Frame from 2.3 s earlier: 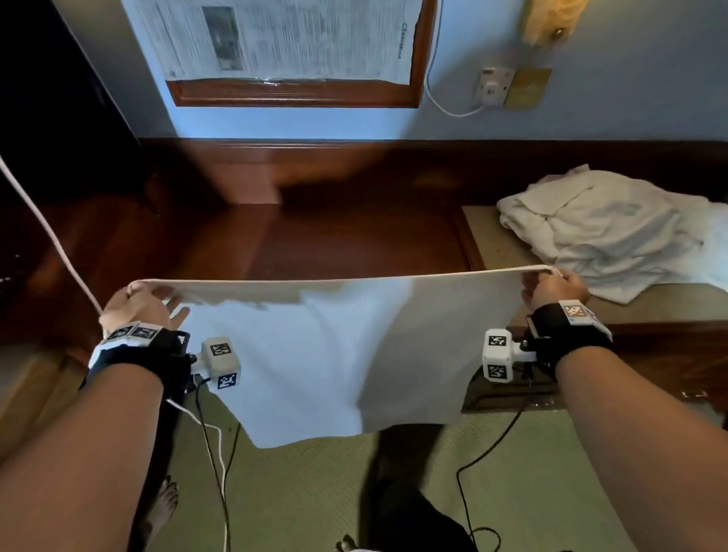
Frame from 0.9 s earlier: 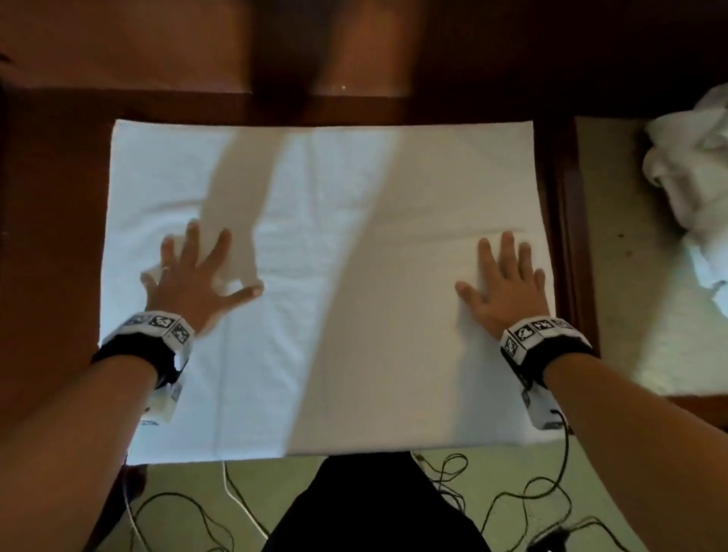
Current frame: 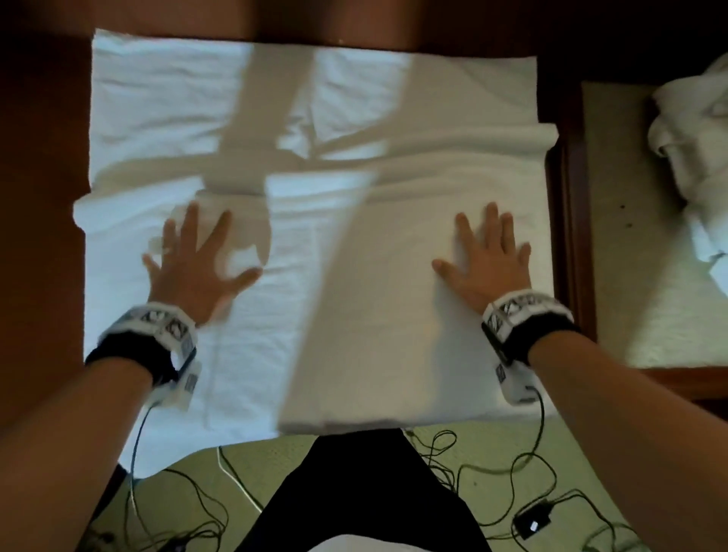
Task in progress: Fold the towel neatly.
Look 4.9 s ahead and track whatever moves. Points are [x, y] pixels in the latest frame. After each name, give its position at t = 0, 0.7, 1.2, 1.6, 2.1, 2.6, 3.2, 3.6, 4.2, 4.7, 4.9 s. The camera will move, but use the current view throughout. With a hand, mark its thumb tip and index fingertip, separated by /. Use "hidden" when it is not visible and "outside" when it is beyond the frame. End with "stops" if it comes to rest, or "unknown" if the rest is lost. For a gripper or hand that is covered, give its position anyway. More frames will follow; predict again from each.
white hotel towel with gold lettering: [318, 245] [322, 235] [315, 217] [317, 233] [328, 249] [327, 300] [324, 262] [328, 226] [326, 230] [317, 231] [326, 229]
left hand: [262, 275]/[230, 217] [257, 292]/[219, 227] [255, 281]/[223, 208] [243, 429]/[216, 345] [202, 432]/[215, 383] [136, 452]/[143, 470] [108, 284]/[103, 305] [158, 242]/[161, 209] [284, 335]/[265, 285] [293, 336]/[268, 285] [326, 336]/[313, 277]
right hand: [437, 264]/[461, 218] [439, 275]/[463, 229] [436, 286]/[462, 240] [472, 384]/[494, 333] [488, 422]/[460, 373] [512, 426]/[516, 444] [543, 270]/[524, 270] [501, 233]/[494, 207] [366, 311]/[379, 263] [481, 264]/[501, 228] [404, 292]/[408, 250]

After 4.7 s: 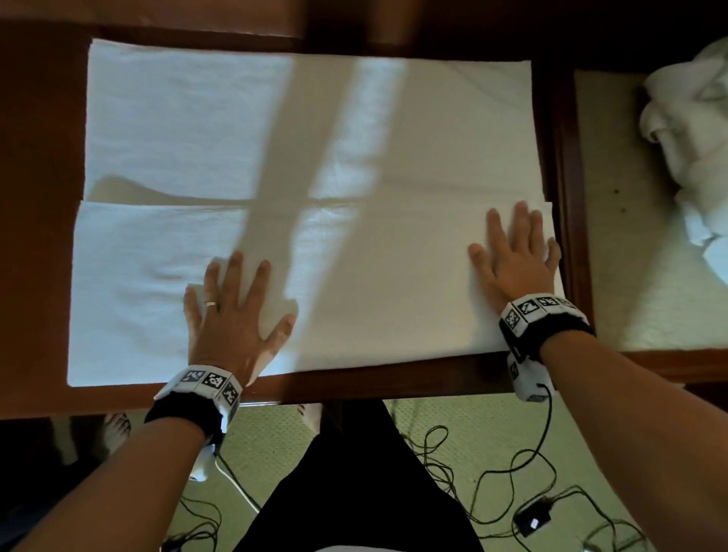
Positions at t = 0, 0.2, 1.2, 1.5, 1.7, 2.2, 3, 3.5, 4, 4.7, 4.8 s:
white hotel towel with gold lettering: [313, 216] [322, 215] [328, 223] [326, 220] [325, 224] [329, 230] [319, 284] [322, 255] [324, 254] [326, 268] [321, 272]
left hand: [289, 320]/[264, 270] [323, 319]/[309, 261] [222, 110]/[207, 93] [216, 85]/[212, 45] [215, 88]/[211, 73] [189, 88]/[157, 98] [205, 370]/[205, 335] [212, 340]/[221, 311] [158, 349]/[165, 307] [237, 315]/[222, 268] [193, 321]/[168, 277]
right hand: [476, 247]/[496, 213] [400, 276]/[404, 234] [448, 127]/[441, 119] [467, 88]/[456, 53] [469, 92]/[461, 66] [505, 94]/[501, 102] [501, 351]/[494, 326] [504, 333]/[480, 296] [445, 332]/[420, 295] [363, 327]/[362, 283] [359, 335]/[363, 287]

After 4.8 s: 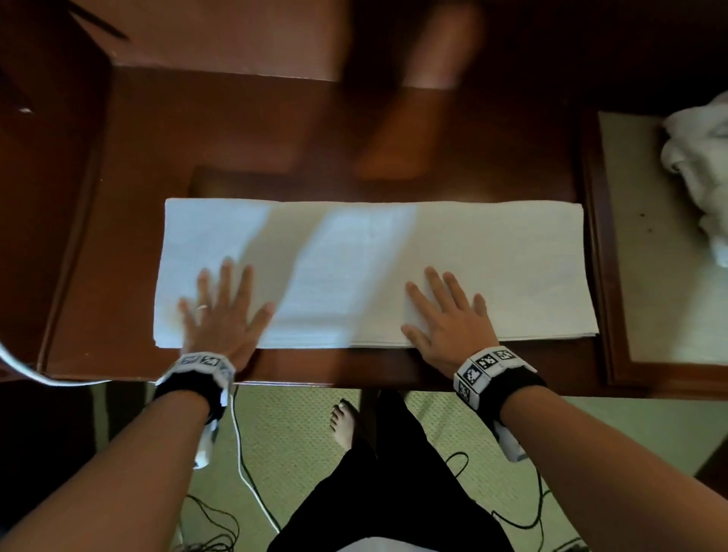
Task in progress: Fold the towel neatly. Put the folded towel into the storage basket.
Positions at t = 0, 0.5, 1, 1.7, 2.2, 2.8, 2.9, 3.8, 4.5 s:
white hotel towel with gold lettering: [373, 273] [364, 276] [343, 269] [462, 198] [452, 210] [466, 226] [475, 227] [461, 244] [461, 248]
left hand: [267, 304]/[247, 268] [351, 302]/[331, 260] [332, 293]/[314, 246] [340, 295]/[325, 263] [344, 260]/[338, 241] [375, 314]/[400, 281] [396, 298]/[409, 281] [386, 328]/[401, 317] [426, 285]/[415, 236]
right hand: [408, 326]/[412, 285] [423, 289]/[436, 250] [556, 281]/[570, 264] [679, 74]/[700, 67] [464, 235]/[466, 207] [502, 327]/[486, 306] [530, 323]/[522, 298] [522, 362]/[524, 343] [499, 303]/[515, 265]

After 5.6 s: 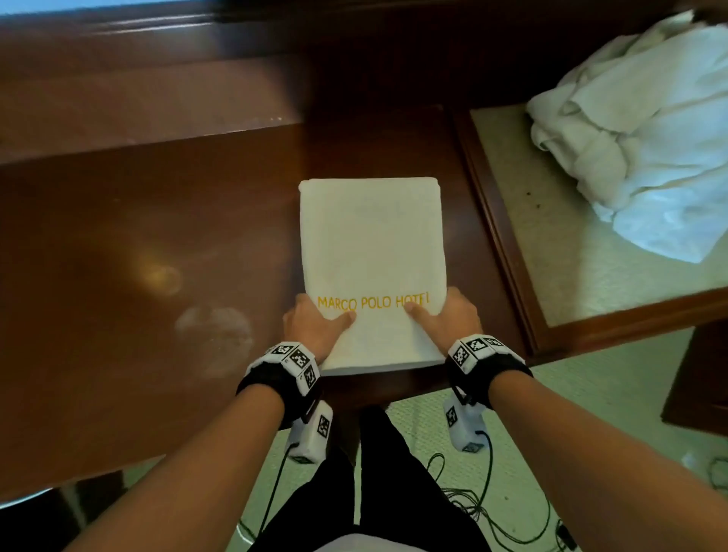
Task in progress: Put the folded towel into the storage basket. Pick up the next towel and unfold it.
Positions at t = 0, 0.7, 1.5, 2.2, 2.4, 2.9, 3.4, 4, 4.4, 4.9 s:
white hotel towel with gold lettering: [373, 271] [501, 241] outside outside outside outside outside outside outside outside
left hand: [351, 312]/[318, 308] [498, 262]/[463, 242] outside outside outside outside outside outside outside outside
right hand: [406, 304]/[434, 303] [572, 273]/[592, 273] outside outside outside outside outside outside outside outside

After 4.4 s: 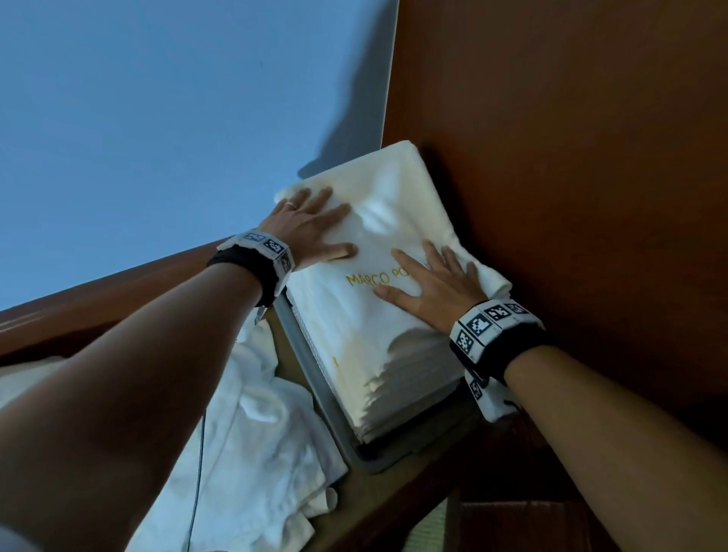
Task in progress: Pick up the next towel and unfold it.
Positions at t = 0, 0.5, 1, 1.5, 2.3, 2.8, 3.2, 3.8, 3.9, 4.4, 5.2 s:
white hotel towel with gold lettering: [381, 241] [229, 244] stops
white hotel towel with gold lettering: [233, 455] [233, 455] [233, 455] [148, 465] [144, 473] [25, 507] outside outside outside outside outside
left hand: [356, 249]/[347, 201] [300, 266]/[299, 231] outside outside outside unknown
right hand: [379, 290]/[395, 250] [385, 307]/[409, 271] [239, 447]/[259, 435] [43, 485]/[70, 457] outside unknown

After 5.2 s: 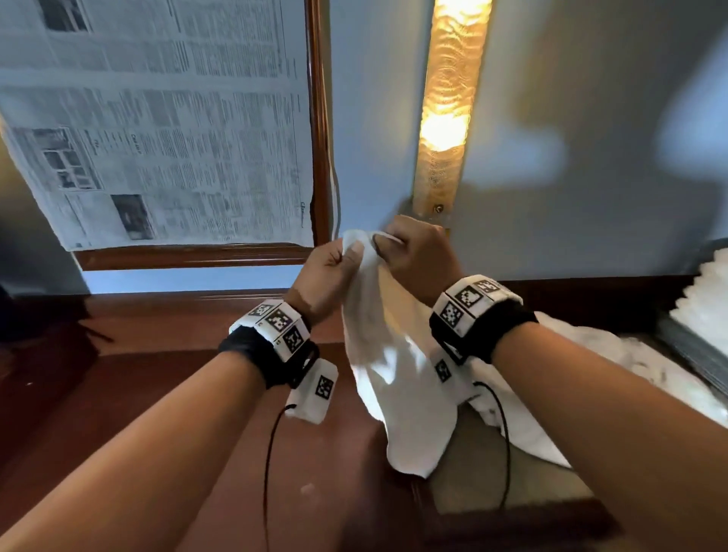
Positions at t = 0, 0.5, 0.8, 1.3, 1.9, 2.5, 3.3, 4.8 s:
white hotel towel with gold lettering: [404, 364] [399, 368] [439, 356] [457, 354] [431, 388] outside outside hidden
left hand: [363, 242]/[363, 270] [366, 260]/[374, 286] [425, 250]/[438, 275] [420, 246]/[433, 270] [402, 256]/[415, 289] [127, 435]/[124, 514] outside/[34, 479] unknown
right hand: [377, 231]/[393, 249] [467, 323]/[451, 317] [442, 251]/[451, 268] [514, 336]/[510, 343] [427, 316]/[456, 320] [322, 454]/[291, 458] outside unknown

